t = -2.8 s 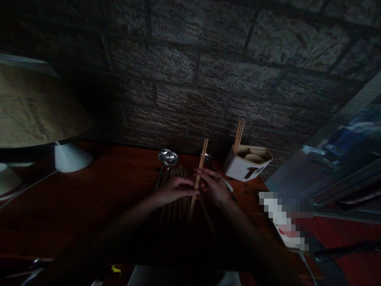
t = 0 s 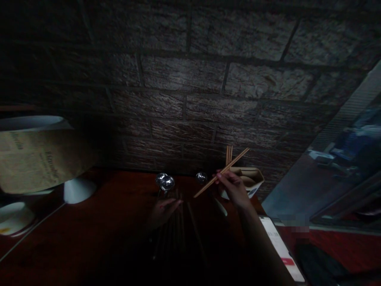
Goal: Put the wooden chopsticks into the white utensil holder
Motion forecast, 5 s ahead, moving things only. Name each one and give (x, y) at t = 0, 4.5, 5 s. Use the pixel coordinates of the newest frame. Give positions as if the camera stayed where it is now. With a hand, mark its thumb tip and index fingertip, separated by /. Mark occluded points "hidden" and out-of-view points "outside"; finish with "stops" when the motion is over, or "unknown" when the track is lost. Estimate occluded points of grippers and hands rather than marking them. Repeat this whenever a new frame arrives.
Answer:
wooden chopsticks: (221, 172) (232, 160) (232, 160)
left hand: (180, 200)/(182, 207) (183, 193)/(183, 188) (199, 175)/(199, 175)
right hand: (218, 174)/(216, 172) (231, 162)/(229, 162) (232, 160)/(230, 159)

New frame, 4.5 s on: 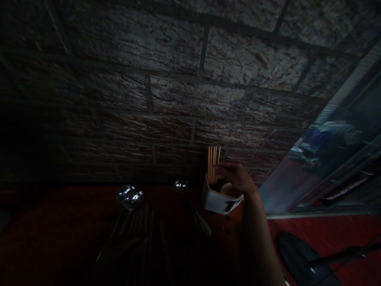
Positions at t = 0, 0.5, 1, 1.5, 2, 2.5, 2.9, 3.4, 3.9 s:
left hand: (146, 222)/(148, 212) (171, 193)/(172, 190) (215, 161)/(212, 161) (218, 164)/(217, 164) (220, 168)/(217, 166) (219, 167)/(217, 167) (219, 167)/(216, 167) (218, 168)/(217, 167) (221, 163)/(218, 161)

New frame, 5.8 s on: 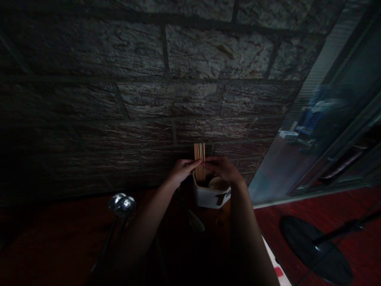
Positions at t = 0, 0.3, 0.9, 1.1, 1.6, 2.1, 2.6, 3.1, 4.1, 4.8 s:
left hand: (203, 161)/(202, 163) (204, 165)/(203, 166) (203, 169)/(202, 165) (204, 170)/(203, 165) (202, 156)/(199, 150) (200, 154)/(197, 150) (201, 156)/(197, 153) (200, 156)/(198, 154) (205, 158)/(203, 154) (205, 158)/(204, 156)

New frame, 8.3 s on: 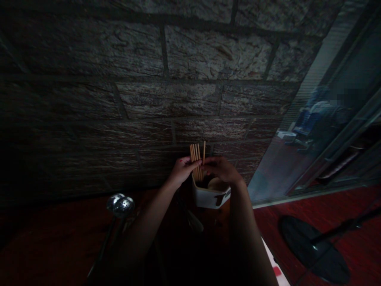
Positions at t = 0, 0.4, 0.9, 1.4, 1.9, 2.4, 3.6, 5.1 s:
left hand: (203, 161)/(202, 160) (203, 161)/(202, 159) (203, 160)/(202, 158) (203, 159)/(202, 160) (204, 162)/(202, 163) (202, 162)/(201, 163) (198, 163)/(199, 162) (194, 165)/(195, 164)

